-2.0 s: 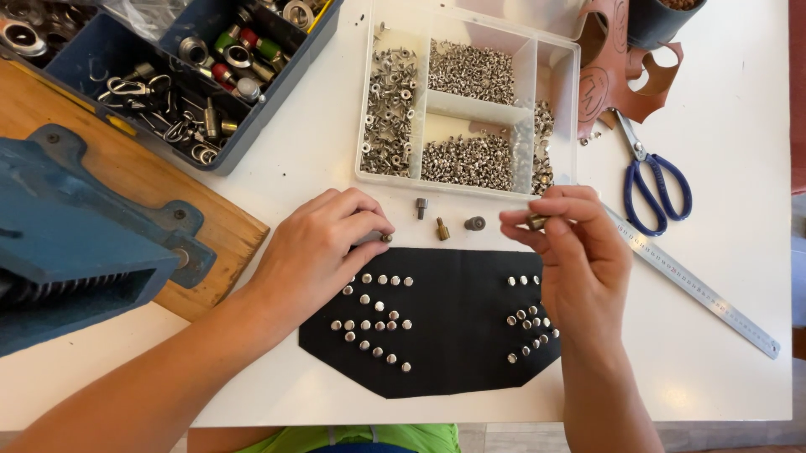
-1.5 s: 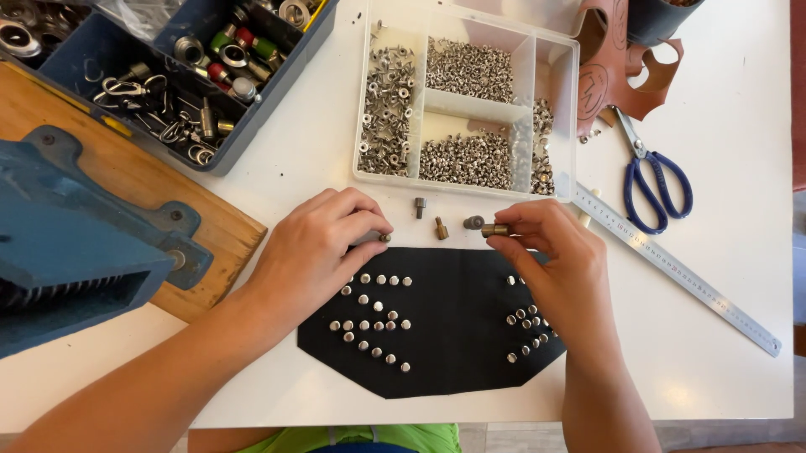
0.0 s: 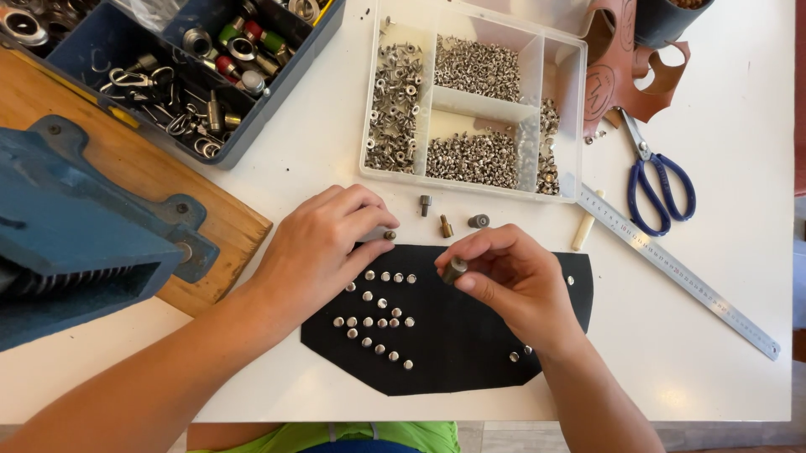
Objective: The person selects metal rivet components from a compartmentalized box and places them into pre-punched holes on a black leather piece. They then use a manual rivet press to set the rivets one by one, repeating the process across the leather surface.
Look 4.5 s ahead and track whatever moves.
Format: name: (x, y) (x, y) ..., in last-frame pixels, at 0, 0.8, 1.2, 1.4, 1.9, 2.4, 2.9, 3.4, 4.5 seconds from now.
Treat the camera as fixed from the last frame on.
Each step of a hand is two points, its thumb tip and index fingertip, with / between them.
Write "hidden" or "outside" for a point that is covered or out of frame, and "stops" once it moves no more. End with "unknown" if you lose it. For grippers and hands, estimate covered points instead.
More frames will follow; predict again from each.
thick brass cylindrical die: (453, 271) (411, 259) (415, 268) (408, 256) (385, 215) (389, 226) (391, 235) (371, 207) (368, 207)
small grey steel die: (424, 204) (424, 204) (424, 204) (424, 204) (424, 204) (420, 232) (447, 245) (468, 239) (550, 218)
dark steel round die: (479, 221) (477, 221) (466, 248) (482, 225) (473, 223) stops
left hand: (391, 241)/(389, 226) (425, 273)/(426, 249) (428, 281)/(428, 254) (422, 273)/(417, 242) (397, 228)/(389, 204) (403, 240)/(394, 211) (409, 246)/(405, 221) (373, 216)/(379, 202) (369, 220)/(377, 203)
right hand: (456, 281)/(464, 254) (478, 227)/(480, 204) (456, 260)/(459, 229) (473, 235)/(472, 207) (451, 227)/(453, 204) (425, 234)/(421, 226) (437, 249)/(441, 230) (468, 246)/(480, 228) (549, 226)/(557, 206)

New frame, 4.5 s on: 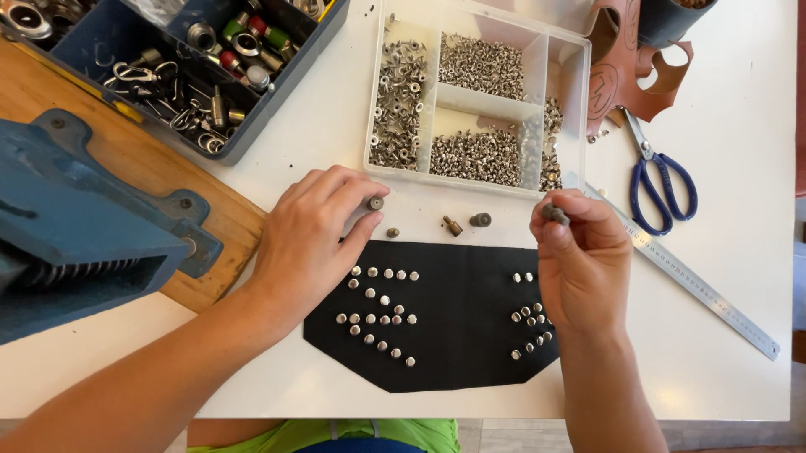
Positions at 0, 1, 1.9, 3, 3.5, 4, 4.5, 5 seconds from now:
small grey steel die: (555, 215) (515, 216) (491, 217) (416, 275) (442, 270) (465, 266) stops
small brass threaded die: (452, 225) (452, 225) (452, 225) (452, 225) (452, 225) (452, 225) (469, 239) (487, 253)
right hand: (554, 223)/(562, 203) (511, 218)/(511, 209) (493, 217)/(485, 208) (425, 270)/(418, 271) (417, 272)/(413, 272) (463, 270)/(465, 262) (456, 224)/(447, 225) (491, 252)/(488, 242)

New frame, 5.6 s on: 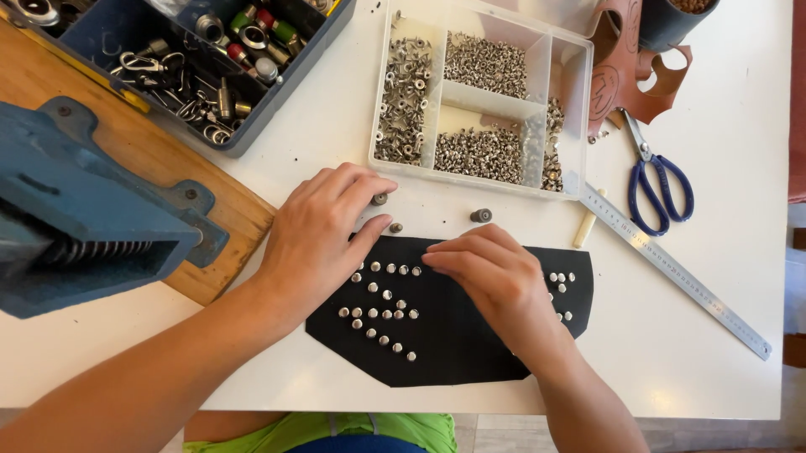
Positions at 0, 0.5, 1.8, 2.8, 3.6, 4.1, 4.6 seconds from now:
small grey steel die: (466, 266) (466, 266) (466, 266) hidden (467, 262) (511, 250) (551, 271)
small brass threaded die: (450, 262) (418, 271) (412, 220) hidden (425, 202) stops
dark steel round die: (481, 215) (481, 215) hidden (416, 206) (481, 215) stops
left hand: (385, 220)/(391, 192) (384, 220)/(388, 192) (377, 220)/(376, 200) stops
right hand: (434, 261)/(427, 261) (419, 272)/(415, 255) (419, 222)/(413, 211) (417, 205)/(409, 207) (474, 265)/(477, 262) (516, 247)/(517, 232) (548, 269)/(549, 248)

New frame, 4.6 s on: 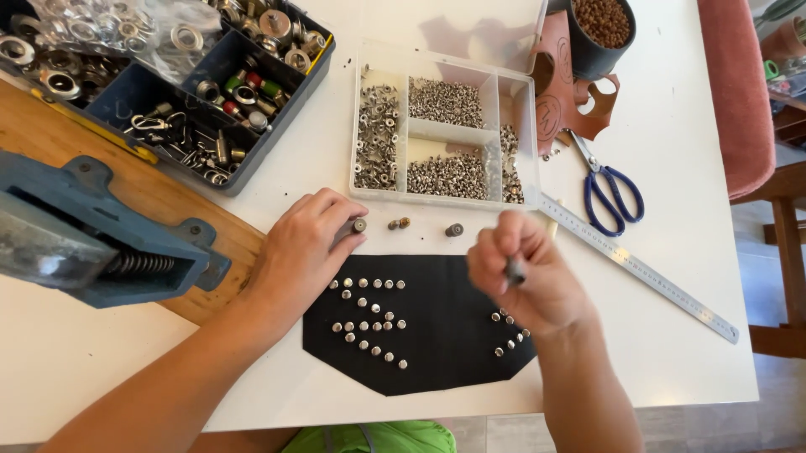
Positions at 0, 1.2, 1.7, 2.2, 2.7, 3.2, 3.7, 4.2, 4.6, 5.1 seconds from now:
small grey steel die: (515, 271) (411, 262) (404, 272) (399, 281) (399, 281) (472, 217) (458, 223) hidden hidden hidden
small brass threaded die: (403, 223) (403, 223) (403, 223) (403, 223) (403, 223) (403, 223) (403, 223) (403, 223) (384, 223) (361, 223)
left hand: (360, 239)/(361, 220) (360, 238)/(362, 217) (360, 240)/(364, 218) (359, 241)/(363, 218) (359, 240)/(361, 218) (357, 240)/(362, 217) (359, 239)/(362, 216) (358, 239)/(364, 217) (361, 238)/(366, 212) (338, 254)/(343, 206)
right hand: (506, 265)/(507, 248) (418, 256)/(414, 263) (396, 281)/(405, 284) (398, 289)/(402, 273) (396, 287)/(402, 281) (467, 224)/(465, 215) (454, 227)/(456, 222) (444, 230)/(438, 221) (380, 232)/(378, 230) (354, 230)/(356, 226)

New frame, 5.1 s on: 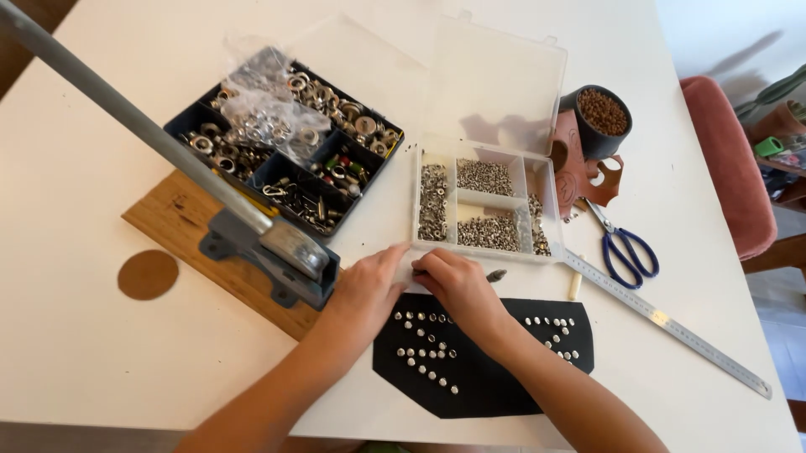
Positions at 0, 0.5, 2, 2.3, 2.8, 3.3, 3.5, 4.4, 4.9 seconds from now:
blue hand rivet press on wooden base: (264, 258) (264, 258) (336, 291) (336, 283) stops
left hand: (402, 295)/(410, 257) (248, 358)/(257, 329) (364, 295)/(331, 247) (372, 323)/(343, 315) (388, 295)/(383, 297) (376, 297)/(365, 289) stops
right hand: (417, 276)/(419, 272) (348, 173)/(345, 162) (381, 307)/(390, 297) (415, 288)/(424, 278) (403, 306)/(402, 288) (388, 311)/(400, 292) (391, 312)/(412, 292) (391, 301)/(403, 296) (390, 305)/(392, 291)

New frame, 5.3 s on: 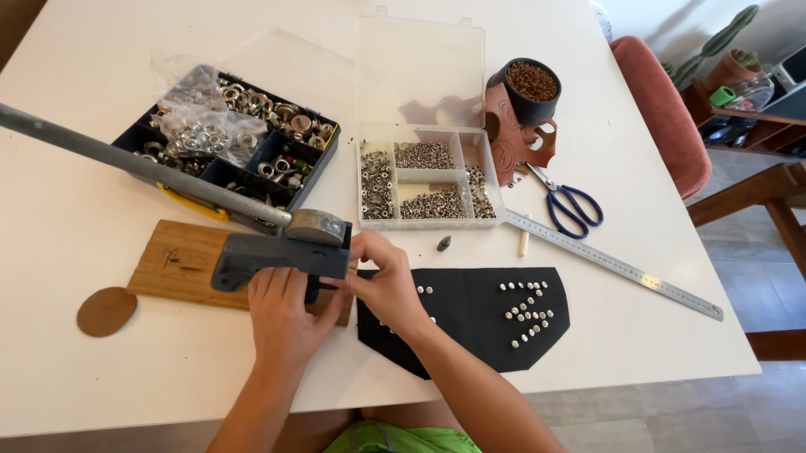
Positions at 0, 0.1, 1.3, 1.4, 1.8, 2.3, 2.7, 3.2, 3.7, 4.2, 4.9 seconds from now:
small grey steel die: hidden hidden hidden hidden hidden hidden hidden hidden (445, 243) (349, 284) hidden
dark pointed punch die: hidden hidden hidden hidden hidden hidden hidden (381, 256) (363, 239) hidden hidden
left hand: (335, 284)/(313, 266) (341, 284)/(316, 263) (336, 295)/(316, 269) (337, 295)/(315, 268) (341, 290)/(315, 266) (346, 290)/(317, 264) (343, 291)/(319, 268) (352, 290)/(311, 279) (350, 292)/(317, 279) (339, 289)/(326, 281) (320, 278)/(318, 276)
right hand: (327, 273)/(342, 270) (325, 276)/(334, 261) (318, 279)/(326, 256) (326, 273)/(311, 258) (323, 276)/(312, 264) (320, 278)/(338, 274) (333, 275)/(315, 265) (378, 257)/(378, 249) (440, 248)/(442, 241) (353, 285)/(353, 279) (325, 266)/(327, 258)

